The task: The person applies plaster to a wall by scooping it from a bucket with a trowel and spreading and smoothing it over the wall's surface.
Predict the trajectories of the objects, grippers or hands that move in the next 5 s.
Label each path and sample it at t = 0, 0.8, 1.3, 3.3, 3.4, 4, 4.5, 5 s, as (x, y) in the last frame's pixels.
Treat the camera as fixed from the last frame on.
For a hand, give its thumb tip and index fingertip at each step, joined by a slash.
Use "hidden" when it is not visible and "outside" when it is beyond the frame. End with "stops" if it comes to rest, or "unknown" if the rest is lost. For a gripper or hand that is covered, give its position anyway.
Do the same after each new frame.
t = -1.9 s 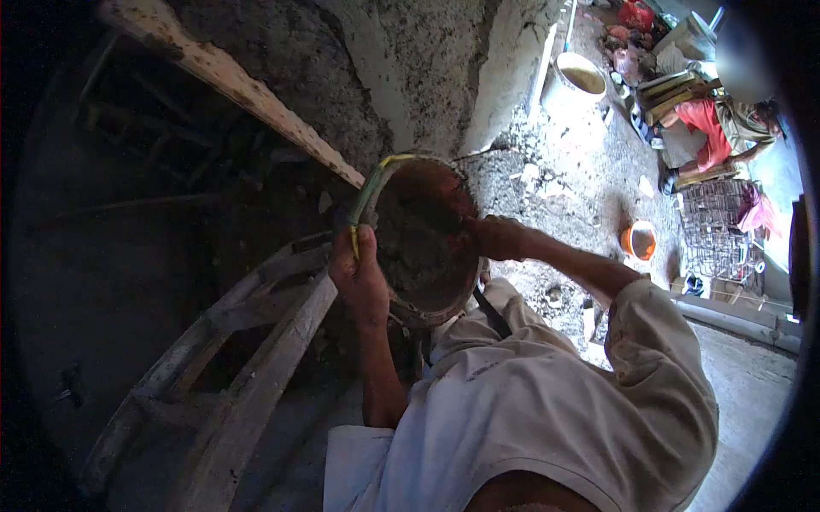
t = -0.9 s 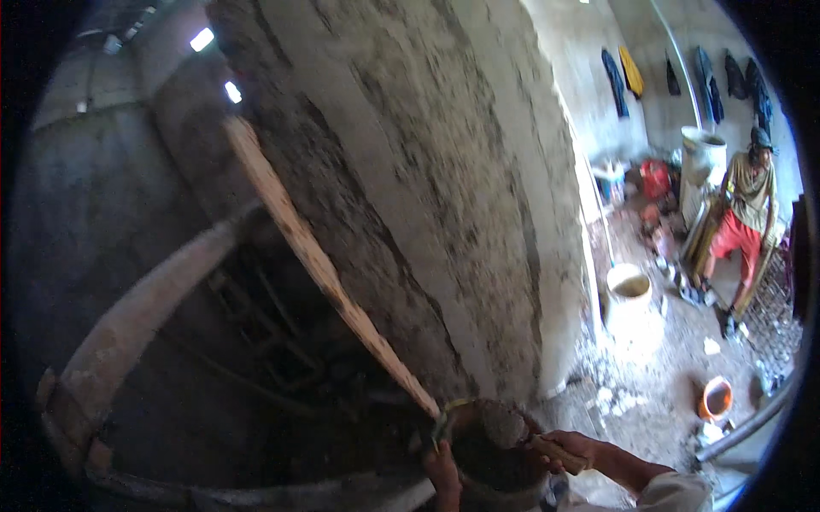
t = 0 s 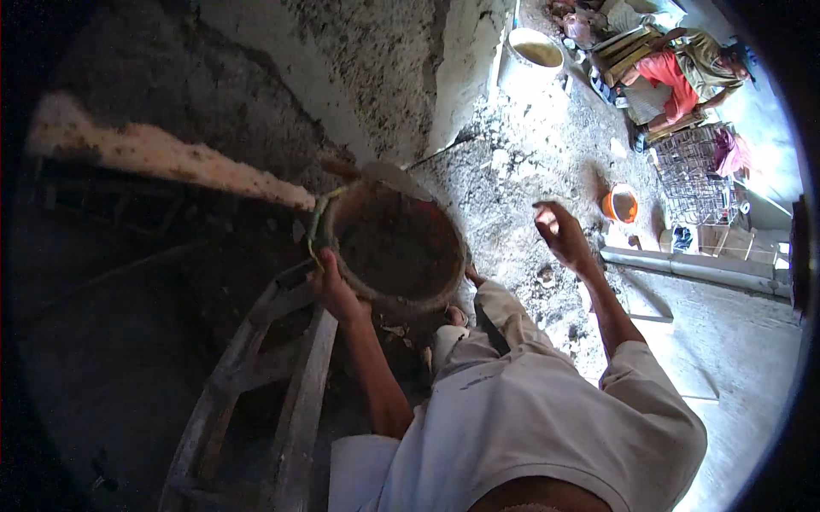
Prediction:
plaster bucket with green-yellow handle: (393, 246) (419, 313) (431, 337) (416, 269) (415, 269) (384, 244) (381, 227) (382, 247)
trowel with wooden handle: (379, 177) (379, 177) (379, 177) (437, 269) (433, 270) (464, 34) (469, 135) (469, 181)
left hand: (322, 249)/(333, 248) (382, 334)/(384, 338) (410, 369)/(411, 376) (348, 280)/(356, 279) (347, 277)/(354, 275) (318, 249)/(330, 259) (310, 240)/(322, 249) (316, 253)/(327, 261)
right hand: (540, 221)/(536, 204) (528, 272)/(522, 260) (440, 270)/(438, 257) (479, 292)/(477, 292) (479, 288)/(477, 292) (590, 156)/(543, 153) unknown

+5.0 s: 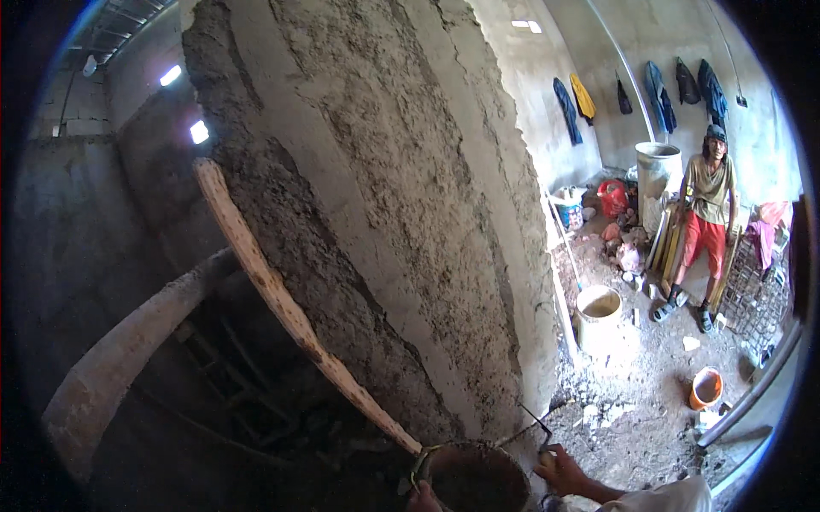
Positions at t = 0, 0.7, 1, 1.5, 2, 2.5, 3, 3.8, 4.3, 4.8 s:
plaster bucket with green-yellow handle: (474, 479) (484, 486) (468, 482) (455, 487) (446, 475) (451, 497) (498, 492) (473, 503) (451, 505) outside
trowel with wooden handle: (538, 424) (495, 477) (474, 498) (511, 368) outside (506, 463) (511, 478) outside (680, 293) (398, 367)
left hand: (422, 479)/(429, 486) (447, 476)/(448, 474) (416, 478)/(420, 478) (402, 482)/(407, 483) (395, 488)/(402, 490) (402, 494)/(408, 497) (446, 487)/(451, 495) (414, 494)/(417, 493) (394, 494)/(400, 498) (392, 509)/(401, 510)
right hand: (536, 465)/(544, 446) (496, 505)/(490, 509) (495, 504)/outside (545, 405)/(512, 412) outside (513, 494)/(518, 477) (517, 501)/(511, 494) outside (620, 368)/(618, 341) (424, 404)/(433, 391)

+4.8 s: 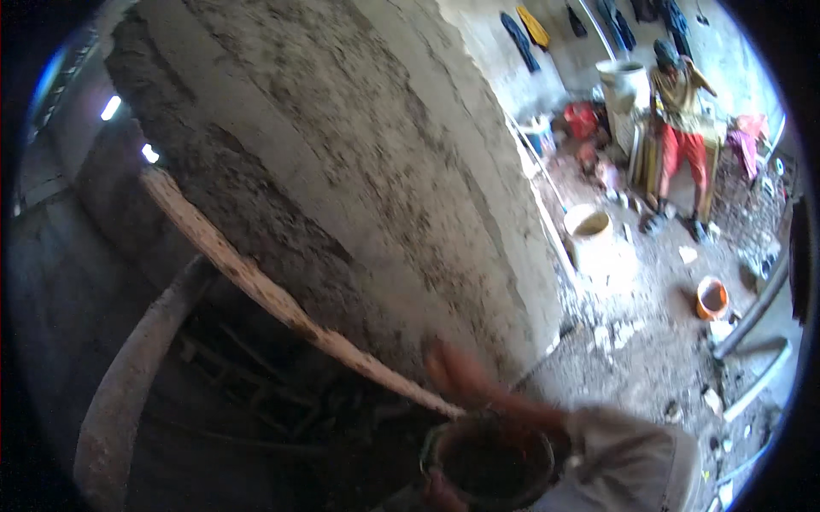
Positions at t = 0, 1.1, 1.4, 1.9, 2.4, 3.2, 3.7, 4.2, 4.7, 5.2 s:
plaster bucket with green-yellow handle: (491, 462) (500, 453) (493, 450) (497, 430) (501, 415) (527, 404) (507, 422) (496, 422) (502, 407) (493, 421)
trowel with wooden handle: (407, 320) (428, 204) (343, 119) (338, 136) (453, 250) (539, 411) (529, 420) (519, 430) (509, 424) (631, 247)
left hand: (431, 470)/(441, 469) (444, 452)/(456, 459) (438, 459)/(451, 461) (444, 438)/(455, 446) (447, 424)/(459, 433) (490, 408)/(482, 402) (458, 420)/(457, 419) (440, 422)/(446, 422) (447, 409)/(452, 412) (436, 413)/(442, 416)
right hand: (442, 354)/(449, 338) (497, 227)/(498, 216) (390, 124)/(404, 108) (391, 136)/(396, 123) (480, 238)/(486, 221) (550, 423)/(544, 413) (449, 464)/(438, 474) (539, 436)/(537, 446) (541, 441)/(528, 437) (626, 312)/(614, 300)

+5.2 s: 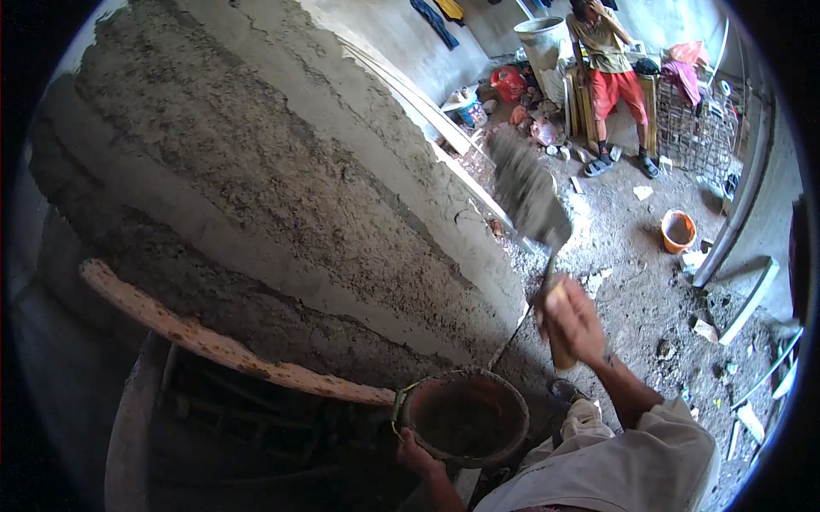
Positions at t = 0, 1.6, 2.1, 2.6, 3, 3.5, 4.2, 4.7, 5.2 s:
plaster bucket with green-yellow handle: (463, 419) hidden hidden hidden (534, 391) (571, 309) (559, 300) (498, 331) (467, 357)
trowel with wooden handle: (541, 224) (362, 165) (570, 112) (491, 395) (533, 382) (592, 318) (577, 319) (528, 302) (479, 240)
right hand: (549, 296)/(536, 284) (320, 169)/(325, 180) (476, 133)/(493, 121) (528, 416)/(514, 392) (547, 391)/(542, 380) (608, 329)/(611, 330) (596, 327)/(590, 347) (550, 321)/(531, 335) (475, 253)/(476, 264)

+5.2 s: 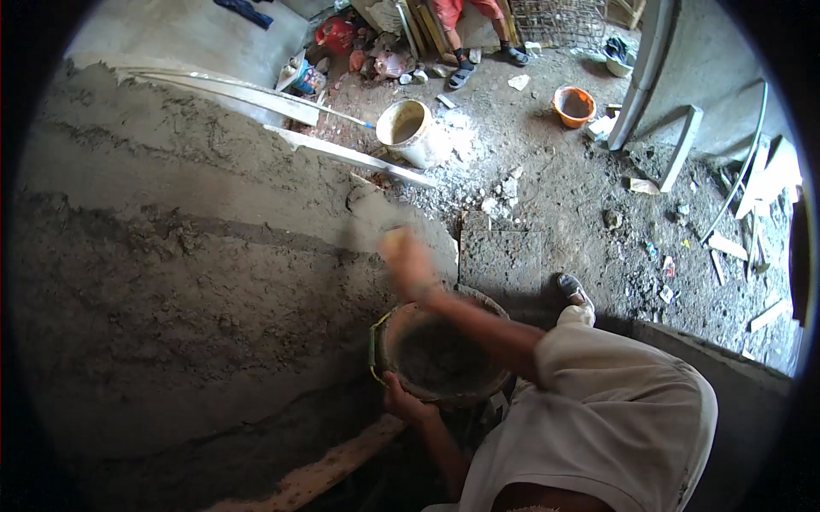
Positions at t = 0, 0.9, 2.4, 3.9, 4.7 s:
plaster bucket with green-yellow handle: (442, 351) (433, 376) (433, 366) (457, 337) (478, 370)
trowel with wooden handle: (379, 220) (352, 251) (498, 321) (520, 214) (453, 240)
left hand: (388, 370)/(400, 361) (385, 396)/(400, 389) (380, 389)/(387, 382) (413, 367)/(423, 365) (435, 404)/(445, 400)
right hand: (383, 239)/(390, 249) (334, 268)/(338, 275) (513, 330)/(513, 311) (520, 258)/(517, 260) (450, 263)/(455, 269)

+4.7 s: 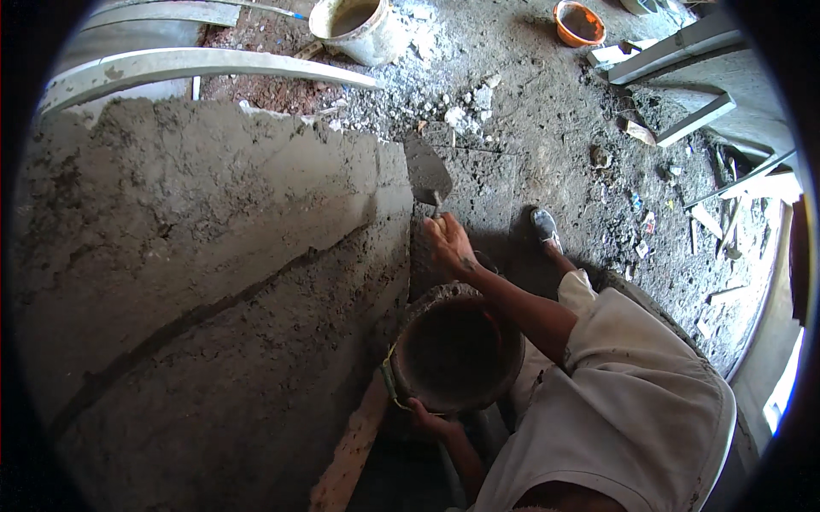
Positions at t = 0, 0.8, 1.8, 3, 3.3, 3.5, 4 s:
plaster bucket with green-yellow handle: (457, 352) (439, 376) (433, 362) (429, 399) (405, 410) (417, 408) (453, 397)
trowel with wooden handle: (430, 182) (352, 203) (434, 215) (262, 294) (307, 250) (278, 265) (276, 481)
left hand: (411, 399)/(420, 387) (400, 413)/(407, 401) (383, 403)/(384, 385) (376, 449)/(383, 431) (363, 455)/(370, 436) (368, 454)/(373, 435) (407, 439)/(394, 425)
right hand: (425, 218)/(430, 222) (347, 251)/(356, 257) (379, 259)/(380, 248) (317, 307)/(318, 327) (311, 291)/(326, 295) (289, 312)/(312, 305) (457, 508)/(466, 469)

